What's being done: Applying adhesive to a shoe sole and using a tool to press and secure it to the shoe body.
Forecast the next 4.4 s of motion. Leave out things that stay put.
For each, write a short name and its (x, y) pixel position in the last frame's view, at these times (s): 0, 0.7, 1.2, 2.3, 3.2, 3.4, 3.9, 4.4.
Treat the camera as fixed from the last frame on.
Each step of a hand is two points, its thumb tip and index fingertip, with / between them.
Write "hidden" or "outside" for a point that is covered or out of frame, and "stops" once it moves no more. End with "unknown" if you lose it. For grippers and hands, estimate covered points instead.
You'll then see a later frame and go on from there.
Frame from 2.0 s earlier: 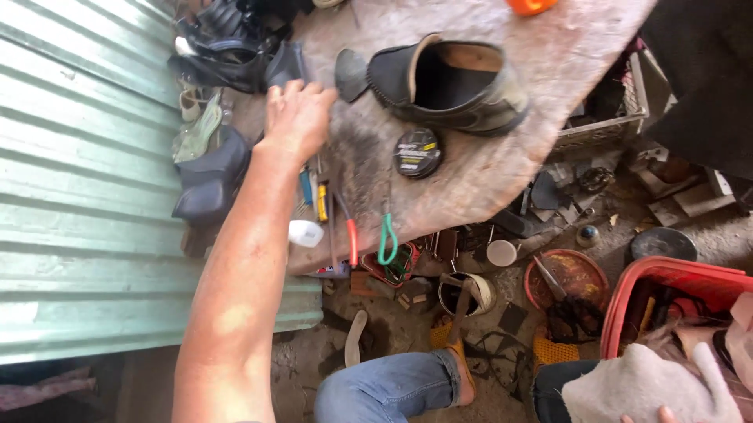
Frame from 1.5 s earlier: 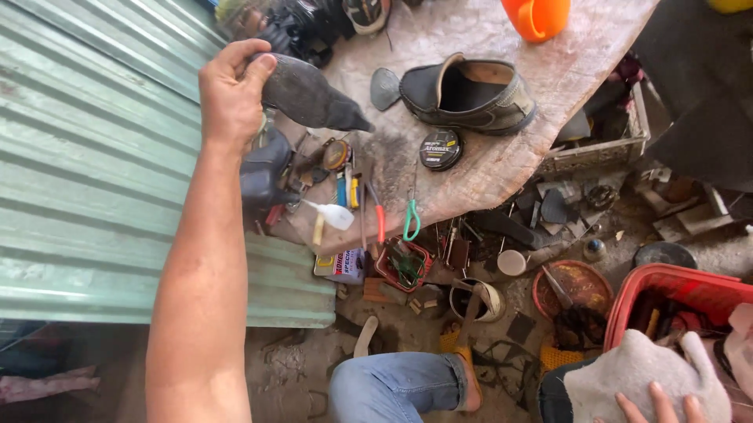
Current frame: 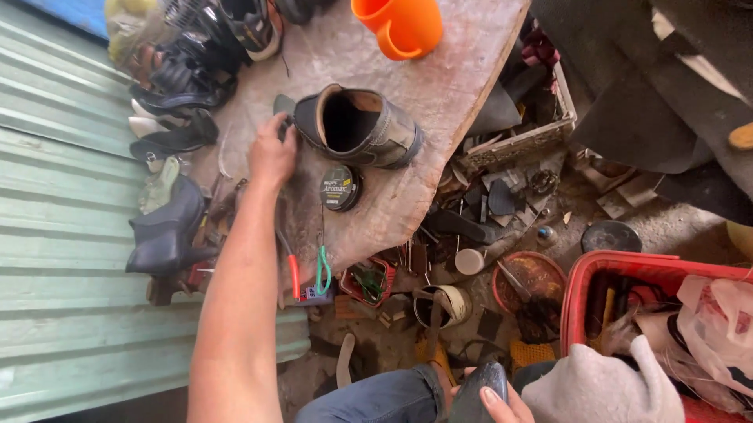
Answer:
black high-heeled ankle boot: (480, 397) outside outside outside outside outside outside outside
black rubber half sole: (284, 109) (212, 326) outside outside outside outside outside outside
left hand: (292, 127)/(286, 114) (174, 328)/(179, 367) outside outside outside outside outside outside
right hand: (484, 370)/(464, 371) (509, 375)/(473, 376) outside outside outside outside outside outside

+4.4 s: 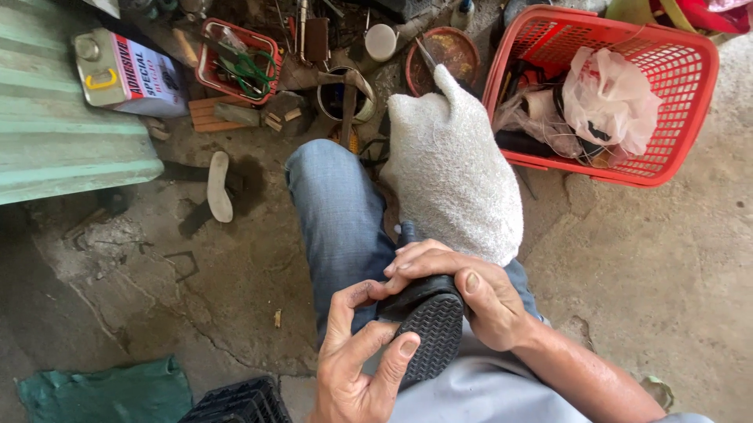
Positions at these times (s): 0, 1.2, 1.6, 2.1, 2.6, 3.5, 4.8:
black high-heeled ankle boot: (414, 291) (424, 265) (424, 257) (418, 255) (421, 251) (398, 252) (447, 263)
black rubber half sole: (431, 337) (462, 332) (466, 311) (461, 298) (468, 286) (393, 256) (437, 316)
left hand: (406, 339)/(408, 342) (440, 331)/(440, 334) (455, 314)/(440, 316) (449, 300)/(443, 302) (443, 299)/(430, 308) (358, 266)/(363, 289) (401, 407)/(341, 291)
right hand: (466, 279)/(402, 276) (499, 303)/(459, 287) (507, 277)/(474, 261) (502, 270)/(472, 260) (516, 254)/(488, 246) (434, 270)/(424, 191) (485, 322)/(487, 311)

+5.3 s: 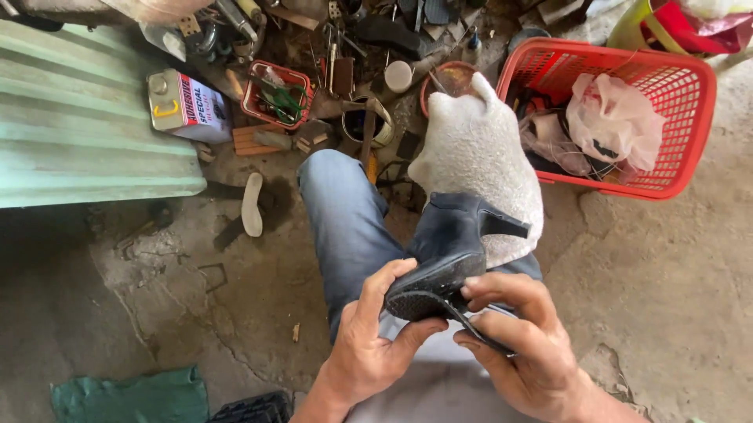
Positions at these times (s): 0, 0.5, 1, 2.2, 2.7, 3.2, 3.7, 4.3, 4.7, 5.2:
black high-heeled ankle boot: (447, 244) (449, 243) (449, 243) (435, 242) (436, 238) (428, 232) (486, 199) (490, 188) (435, 193) (426, 242)
black rubber half sole: (441, 313) (429, 315) (430, 319) (435, 314) (442, 313) (429, 293) (458, 277) (460, 269) (437, 251) (466, 284)
left hand: (440, 325)/(407, 262) (444, 323)/(419, 273) (450, 329)/(423, 281) (411, 318)/(408, 285) (422, 323)/(420, 286) (416, 305)/(408, 274) (436, 283)/(441, 250) (433, 271)/(440, 248) (410, 261)/(414, 248) (454, 293)/(433, 257)
right hand: (465, 338)/(479, 323) (459, 321)/(456, 295) (459, 319)/(458, 308) (465, 321)/(473, 307) (468, 310)/(473, 310) (443, 285)/(452, 286) (472, 285)/(488, 279) (462, 271)/(486, 263) (476, 300)/(495, 230) (491, 306)/(486, 254)

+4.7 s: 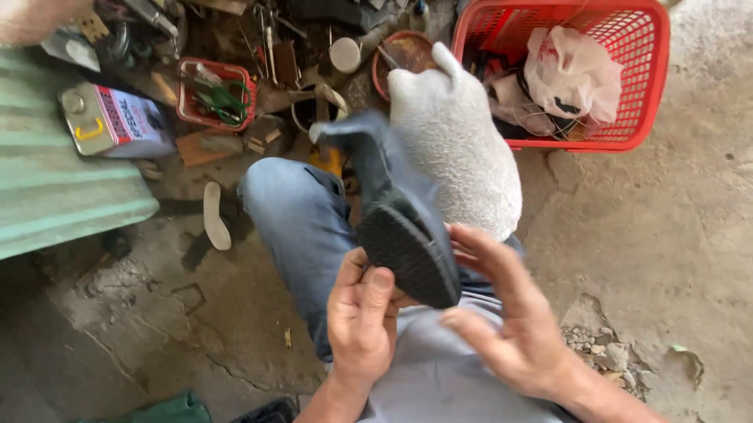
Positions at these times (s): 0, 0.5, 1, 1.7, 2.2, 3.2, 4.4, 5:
black high-heeled ankle boot: (394, 194) (393, 249) (413, 243) (398, 226) (392, 227) (390, 220) (387, 172) (378, 165)
black rubber half sole: (406, 256) (441, 287) (456, 276) (450, 277) (453, 293) (456, 282) hidden hidden
left hand: (379, 273)/(382, 255) (430, 301)/(402, 266) (434, 281)/(430, 275) (434, 251)/(433, 254) (439, 304)/(360, 257) (453, 295)/(414, 289) (437, 268)/(417, 221) (431, 202)/(414, 176)
right hand: (451, 312)/(461, 232) (470, 304)/(458, 249) (462, 291)/(452, 245) (457, 276)/(456, 256) (480, 283)/(468, 244) (458, 258)/(449, 242) (426, 205)/(422, 171) (435, 198)/(435, 178)

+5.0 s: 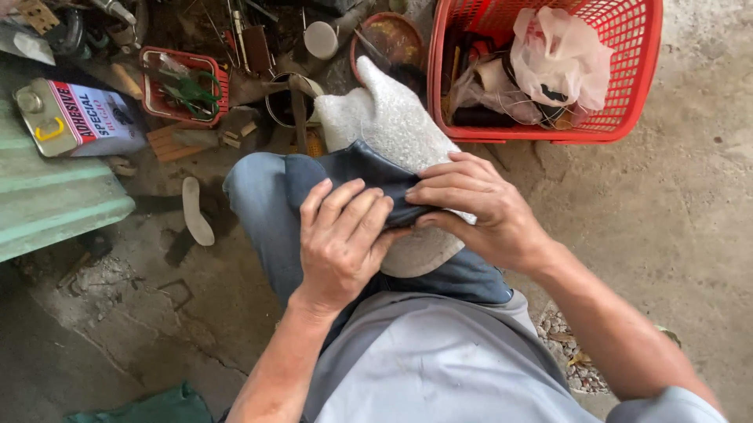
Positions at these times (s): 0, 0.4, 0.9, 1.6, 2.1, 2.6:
black high-heeled ankle boot: (353, 182) (375, 187) (383, 186) (382, 205) (324, 244) (371, 239)
black rubber half sole: hidden (417, 209) (422, 201) (427, 227) hidden hidden
left hand: (410, 220)/(391, 194) (404, 225)/(380, 195) (406, 220)/(382, 193) (410, 242)/(391, 218) (357, 337)/(318, 274) (382, 337)/(368, 285)
right hand: (414, 216)/(413, 195) (434, 195)/(426, 167) (434, 181)/(428, 160) (458, 209)/(446, 179) outside/(330, 388) (397, 368)/(378, 314)

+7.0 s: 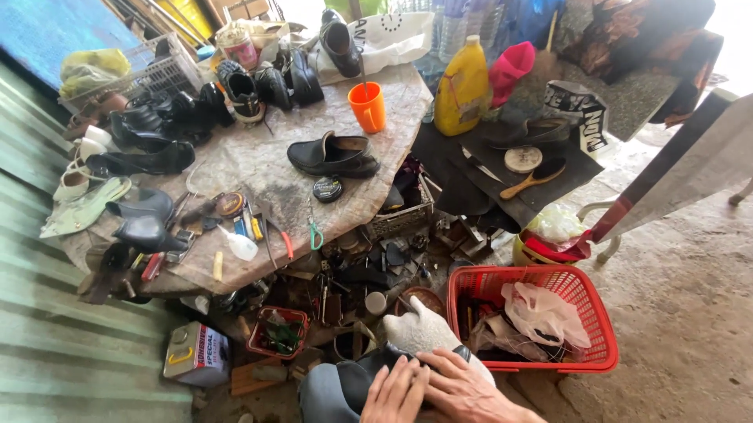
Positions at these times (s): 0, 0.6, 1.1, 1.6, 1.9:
black high-heeled ankle boot: (376, 374) (384, 368) (416, 375) (418, 397) (436, 394)
black rubber half sole: hidden hidden (439, 375) (429, 401) (432, 392)
left hand: (425, 398)/(427, 366) (426, 400)/(423, 371) (434, 394)/(422, 367) outside/(412, 390) outside/(431, 417)
right hand: (418, 414)/(413, 381) (442, 402)/(430, 368) (459, 353)/(446, 340) (447, 390)/(424, 356) (450, 393)/(440, 348)

